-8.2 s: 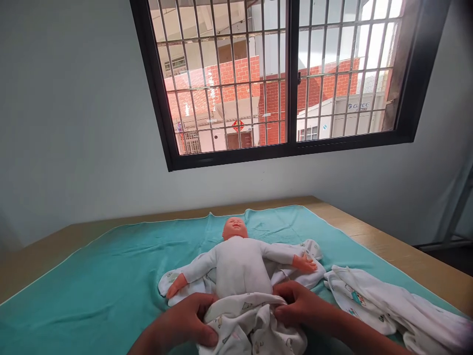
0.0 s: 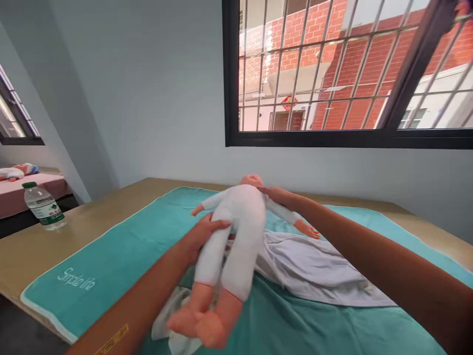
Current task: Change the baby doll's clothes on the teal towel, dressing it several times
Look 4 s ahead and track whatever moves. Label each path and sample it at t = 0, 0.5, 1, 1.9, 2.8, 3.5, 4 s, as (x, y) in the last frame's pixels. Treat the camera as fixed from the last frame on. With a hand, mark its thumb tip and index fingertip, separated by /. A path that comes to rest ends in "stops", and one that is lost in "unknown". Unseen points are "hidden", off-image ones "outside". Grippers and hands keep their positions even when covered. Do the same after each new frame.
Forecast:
baby doll with white cloth body: (238, 222) (172, 220) stops
white baby shirt with pale print: (310, 268) (310, 268) (310, 268) (298, 262) (309, 269) (310, 271) (345, 321)
left hand: (231, 222)/(229, 214) (162, 222)/(164, 216) unknown

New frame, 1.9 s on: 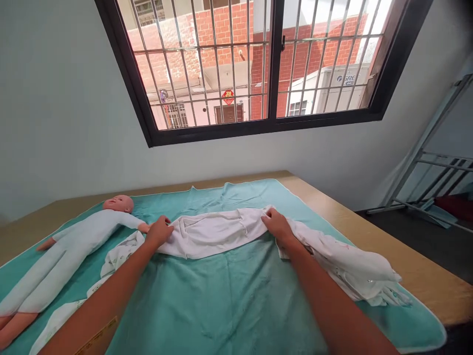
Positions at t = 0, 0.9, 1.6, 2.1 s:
white baby shirt with pale print: (216, 233) (223, 235) (219, 236) (228, 259)
left hand: (172, 227)/(170, 224) (182, 227)/(179, 232) (191, 213)/(188, 218) (216, 223)/(212, 215)
right hand: (265, 217)/(267, 219) (258, 221)/(261, 220) (253, 220)/(250, 220) (227, 238)/(223, 227)

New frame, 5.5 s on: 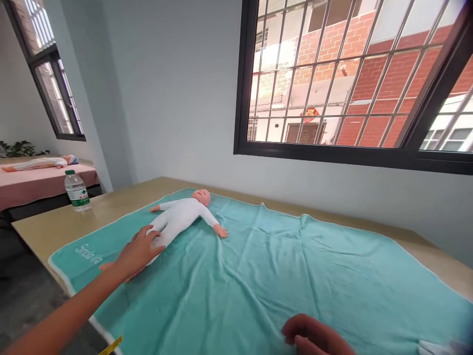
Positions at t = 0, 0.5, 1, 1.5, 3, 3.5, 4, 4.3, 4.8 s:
white baby shirt with teal print: outside outside outside outside (275, 239) (320, 318) (302, 313) (308, 312) (296, 326)

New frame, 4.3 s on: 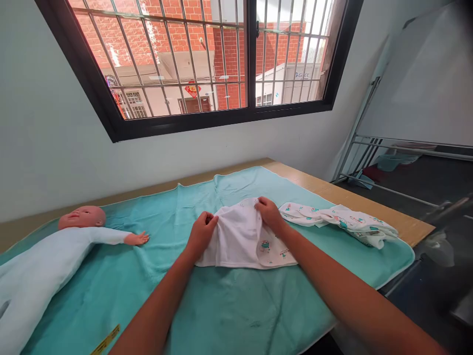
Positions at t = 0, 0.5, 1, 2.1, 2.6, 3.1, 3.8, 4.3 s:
white baby shirt with teal print: (240, 237) (237, 250) (235, 252) (213, 230) (208, 237) stops
left hand: (217, 216)/(214, 222) (204, 222)/(202, 223) (217, 243)/(216, 238) (168, 202)/(171, 208) (175, 222)/(173, 220) (172, 242)/(169, 242) (162, 235)/(161, 226) (148, 227)/(155, 220)
right hand: (257, 206)/(260, 209) (264, 200)/(263, 206) (253, 203)/(253, 204) (256, 182)/(253, 185) (239, 193)/(239, 192) (243, 204)/(243, 206) (255, 194)/(250, 187) (243, 201)/(241, 203)

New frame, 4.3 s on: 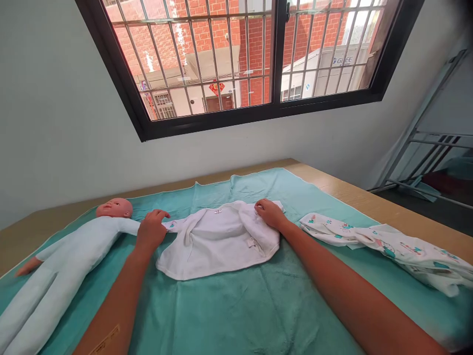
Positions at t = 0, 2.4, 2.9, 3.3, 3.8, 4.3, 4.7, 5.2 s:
baby doll with white cloth body: (72, 254) (227, 228) (225, 230) (221, 232) (217, 235) (212, 236) stops
white baby shirt with teal print: (220, 240) (191, 253) (191, 253) (198, 249) (194, 249) (187, 250) (180, 250) (174, 254)
left hand: (162, 225)/(169, 218) (248, 327)/(232, 316) (198, 231)/(205, 225) (193, 231)/(195, 227) (177, 220)/(179, 223) unknown

